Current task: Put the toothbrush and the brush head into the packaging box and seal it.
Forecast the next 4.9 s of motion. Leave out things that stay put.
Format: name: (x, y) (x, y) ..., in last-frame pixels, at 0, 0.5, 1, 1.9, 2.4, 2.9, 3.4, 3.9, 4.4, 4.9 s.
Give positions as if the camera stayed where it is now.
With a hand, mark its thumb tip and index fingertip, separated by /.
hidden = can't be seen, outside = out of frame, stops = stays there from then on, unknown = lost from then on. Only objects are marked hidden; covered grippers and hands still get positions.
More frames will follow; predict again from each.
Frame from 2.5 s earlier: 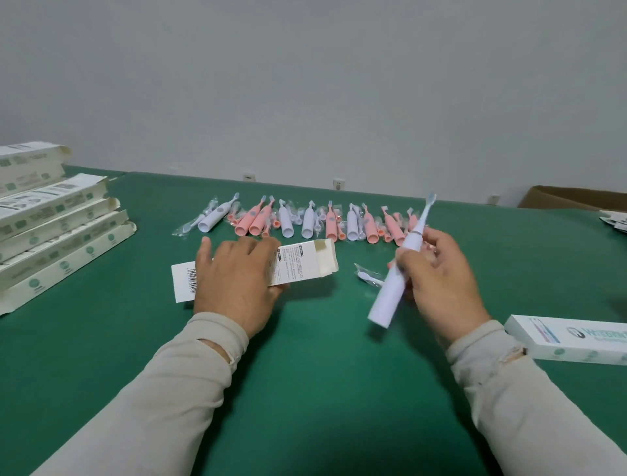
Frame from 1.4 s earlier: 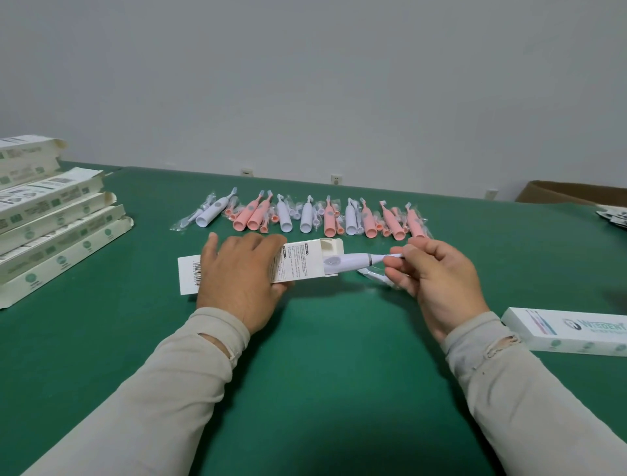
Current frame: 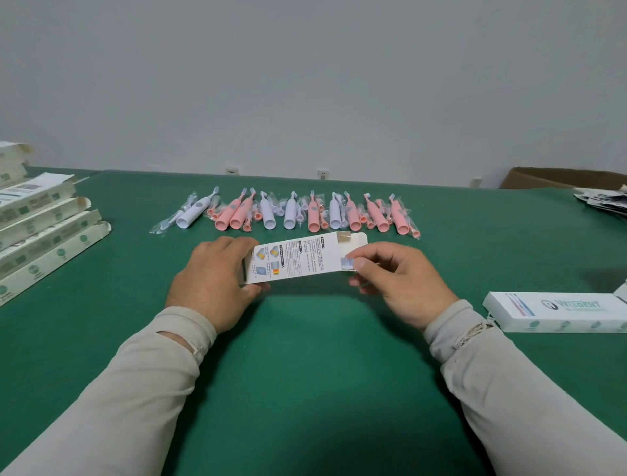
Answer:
white toothbrush packaging box: (279, 261) (282, 261) (279, 262) (271, 250) (283, 258) (290, 263) (285, 260) stops
wrapped lavender brush head: (353, 265) (353, 265) (353, 265) (387, 244) (374, 238) (363, 249) hidden hidden hidden hidden
wrapped lavender brush head: hidden hidden hidden hidden hidden hidden hidden (385, 276) (390, 227) (395, 239)
left hand: (266, 281)/(258, 246) (263, 281)/(260, 245) (262, 280)/(261, 243) (249, 271)/(243, 236) (267, 276)/(264, 242) (273, 278)/(270, 242) (266, 279)/(263, 244) (263, 276)/(255, 242) (267, 276)/(258, 242) (268, 277)/(259, 242)
right hand: (355, 261)/(347, 260) (346, 268)/(343, 268) (385, 246)/(377, 242) (382, 250)/(378, 222) (369, 236)/(380, 226) (367, 244)/(369, 245) (368, 251)/(372, 245) (395, 283)/(402, 286) (395, 245)/(393, 214) (387, 242)/(396, 213)

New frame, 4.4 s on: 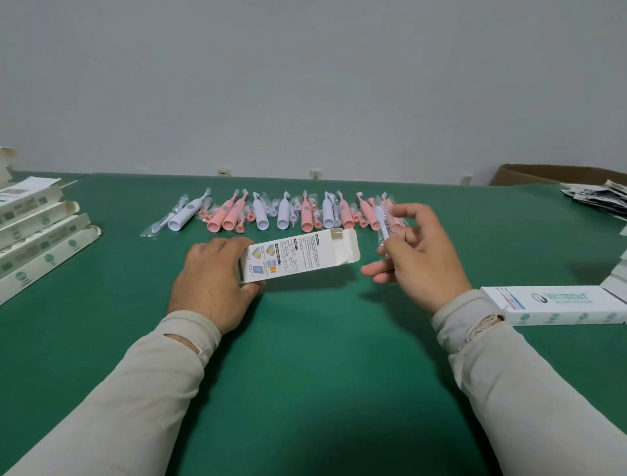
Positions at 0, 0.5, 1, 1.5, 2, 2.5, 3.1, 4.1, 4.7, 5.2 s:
white toothbrush packaging box: (274, 258) (276, 259) (278, 259) (287, 263) (286, 262) (278, 257) (282, 258) (323, 250) (543, 216) (610, 290)
wrapped lavender brush head: (382, 225) (388, 237) (362, 243) hidden hidden hidden hidden hidden hidden hidden
left hand: (261, 277)/(251, 243) (263, 278)/(252, 243) (264, 277)/(255, 244) (270, 281)/(267, 244) (269, 280)/(264, 246) (266, 279)/(259, 244) (271, 279)/(264, 245) (281, 290)/(280, 243) (454, 234)/(440, 209) (529, 301)/(514, 278)
right hand: (388, 243)/(385, 212) (380, 240)/(388, 211) (371, 235)/(368, 214) (358, 240)/(364, 258) (375, 247)/(357, 227) (352, 258)/(338, 239) (354, 249)/(348, 235) (373, 244)/(374, 213) (474, 306)/(460, 309) (588, 308)/(577, 302)

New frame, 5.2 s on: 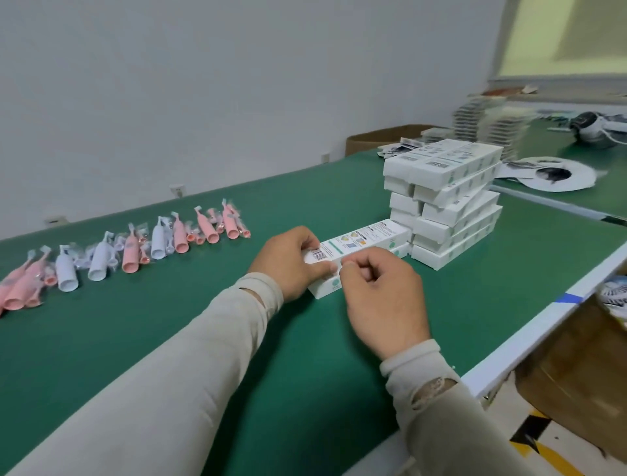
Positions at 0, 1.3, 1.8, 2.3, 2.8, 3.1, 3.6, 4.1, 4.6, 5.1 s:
white toothbrush packaging box: (357, 245) hidden hidden hidden (276, 268) stops
white toothbrush packaging box: hidden outside outside outside outside (75, 282) outside outside outside outside
right hand: (347, 265)/(341, 263) (43, 382)/(38, 396) (47, 373)/(42, 391) (46, 379)/(47, 397) (3, 310)/(3, 323) (80, 295)/(58, 292) (47, 315)/(37, 366) (17, 358)/(34, 366) outside (26, 352)/(8, 348)

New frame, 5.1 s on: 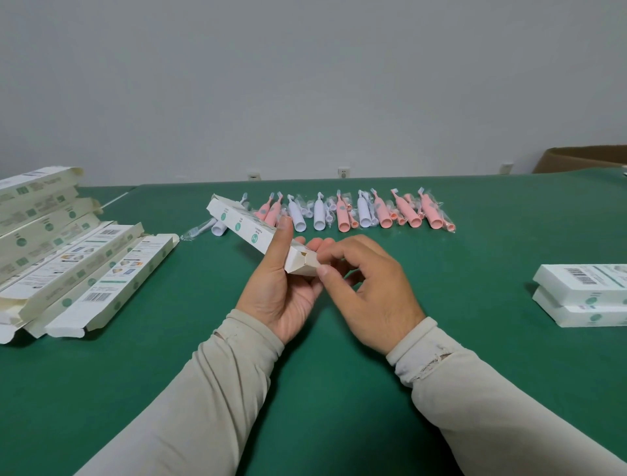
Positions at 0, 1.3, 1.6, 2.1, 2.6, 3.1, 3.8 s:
white toothbrush packaging box: (261, 236) (310, 258) (296, 265) (284, 268) stops
pink electric toothbrush: (431, 211) (431, 211) (431, 211) (429, 203) (428, 197) (436, 226) (381, 295)
left hand: (290, 219)/(305, 225) (327, 273)/(312, 232) (322, 281)/(301, 235) (310, 279)/(295, 242) (311, 291)/(297, 248) (313, 274)/(297, 240) (312, 275)/(299, 236)
right hand: (322, 269)/(317, 261) (357, 236)/(344, 243) (353, 257)/(348, 255) (435, 205)/(431, 184) (433, 207)/(427, 207) (423, 239)/(427, 246) (395, 288)/(358, 275)

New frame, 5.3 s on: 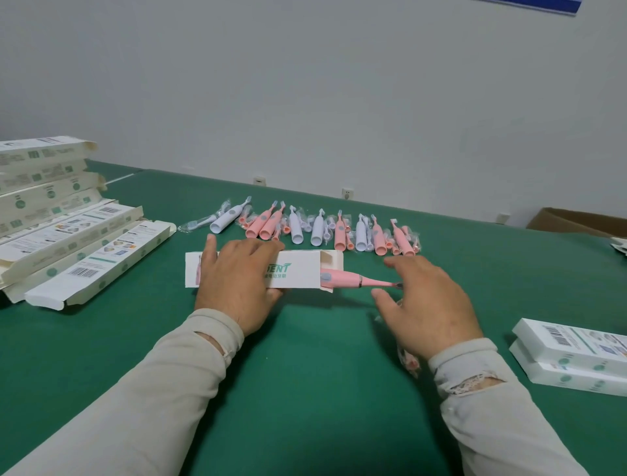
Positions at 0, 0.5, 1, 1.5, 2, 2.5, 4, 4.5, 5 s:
white toothbrush packaging box: (263, 270) (268, 273) (283, 278) (288, 276) (296, 278) (297, 273) (306, 278) (306, 279) (300, 273)
wrapped pink brush head: (409, 359) (409, 359) (409, 359) (409, 359) (409, 359) (413, 355) (377, 279) hidden hidden
left hand: (284, 281)/(281, 243) (291, 284)/(287, 242) (303, 292)/(303, 248) (288, 300)/(273, 262) (300, 304)/(279, 269) (296, 294)/(278, 266) (299, 295)/(290, 260) (299, 294)/(292, 261) (293, 292)/(280, 260)
right hand: (374, 285)/(381, 260) (361, 287)/(354, 264) (342, 288)/(336, 290) (354, 285)/(346, 282) (371, 284)/(358, 278) (395, 340)/(401, 326) (386, 270)/(378, 280) (375, 276)/(376, 274) (401, 304)/(382, 283)

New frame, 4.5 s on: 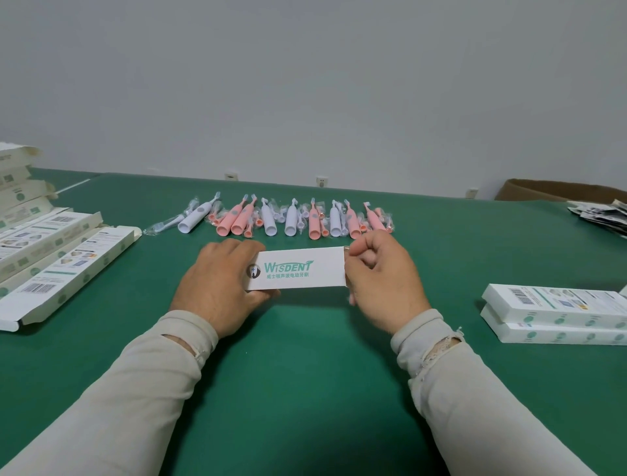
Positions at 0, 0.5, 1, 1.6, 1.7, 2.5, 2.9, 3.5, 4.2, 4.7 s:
white toothbrush packaging box: (280, 270) (274, 264) (270, 264) (278, 265) (278, 264) (279, 267) (279, 267) (278, 262) (405, 218) (590, 292)
wrapped pink brush head: (365, 291) (368, 287) (377, 251) (350, 245) (346, 252) hidden hidden hidden hidden hidden
left hand: (275, 286)/(264, 253) (269, 284)/(252, 253) (268, 281)/(249, 254) (276, 283)/(261, 252) (277, 282)/(260, 251) (274, 287)/(260, 254) (279, 287)/(263, 256) (278, 279)/(258, 251) (379, 256)/(353, 217) (544, 303)/(525, 264)
right hand: (348, 259)/(347, 257) (377, 284)/(357, 265) (393, 229)/(395, 217) (358, 244)/(355, 237) (347, 249)/(347, 244) (349, 272)/(339, 236) (346, 257)/(331, 238) (341, 250)/(331, 242) (406, 271)/(402, 269) unknown

